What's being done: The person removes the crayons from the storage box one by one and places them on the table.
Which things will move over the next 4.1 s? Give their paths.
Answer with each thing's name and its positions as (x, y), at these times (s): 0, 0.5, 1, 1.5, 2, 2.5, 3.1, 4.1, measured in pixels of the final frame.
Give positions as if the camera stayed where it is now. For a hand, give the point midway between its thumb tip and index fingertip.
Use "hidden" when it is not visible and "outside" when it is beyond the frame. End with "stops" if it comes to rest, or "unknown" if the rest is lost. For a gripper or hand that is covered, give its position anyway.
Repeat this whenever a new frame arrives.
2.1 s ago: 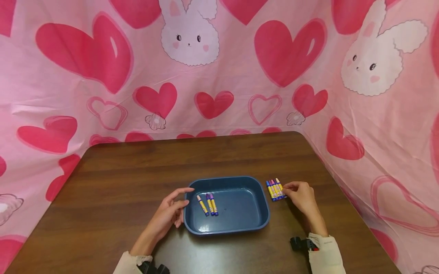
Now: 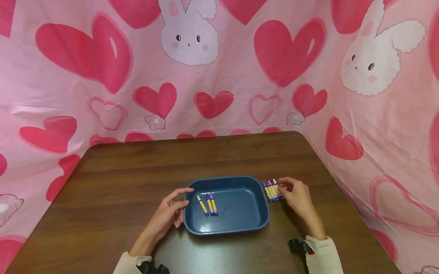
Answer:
light purple crayon: (214, 205) (214, 205) (214, 205) (214, 205) (210, 201) (210, 201) (209, 199) (215, 192)
right hand: (279, 186) (250, 182) (218, 188) (213, 208) (211, 207) (211, 206) (209, 202) (214, 195)

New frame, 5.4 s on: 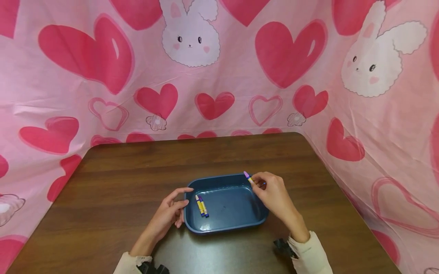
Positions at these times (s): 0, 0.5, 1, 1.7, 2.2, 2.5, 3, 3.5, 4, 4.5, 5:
light purple crayon: (251, 181) (270, 177) (282, 183) (281, 189) stops
right hand: (252, 185) (272, 181) (285, 186) (285, 191) (285, 191) (285, 192) (286, 187) (267, 182) (220, 187) (204, 207) (202, 213)

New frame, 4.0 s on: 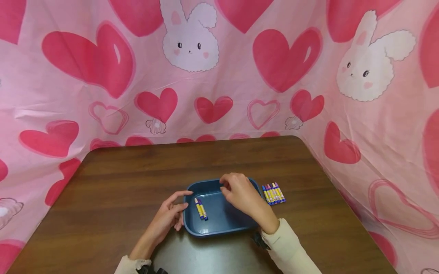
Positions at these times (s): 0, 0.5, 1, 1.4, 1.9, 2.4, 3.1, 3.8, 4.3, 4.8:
dark purple crayon: (203, 209) (203, 209) (203, 212) (204, 212) (205, 212) (205, 212) (205, 211) (205, 211) (227, 188) (280, 180)
right hand: (219, 189) (203, 209) (202, 215) (203, 215) (205, 216) (205, 217) (205, 215) (205, 215) (227, 192) (282, 182)

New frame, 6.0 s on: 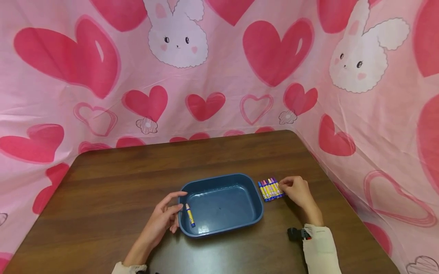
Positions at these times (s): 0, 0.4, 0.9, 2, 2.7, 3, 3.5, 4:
pale pink crayon: (190, 215) (190, 215) (190, 215) (191, 215) (194, 209) (195, 209) (201, 203) (239, 181)
right hand: (281, 186) (283, 184) (254, 182) (193, 220) (196, 214) (196, 215) (202, 211) (240, 186)

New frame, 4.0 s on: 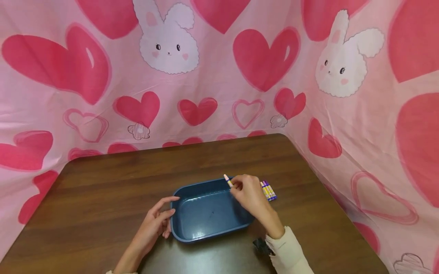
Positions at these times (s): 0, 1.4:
pale pink crayon: (230, 184) (272, 189)
right hand: (231, 188) (275, 190)

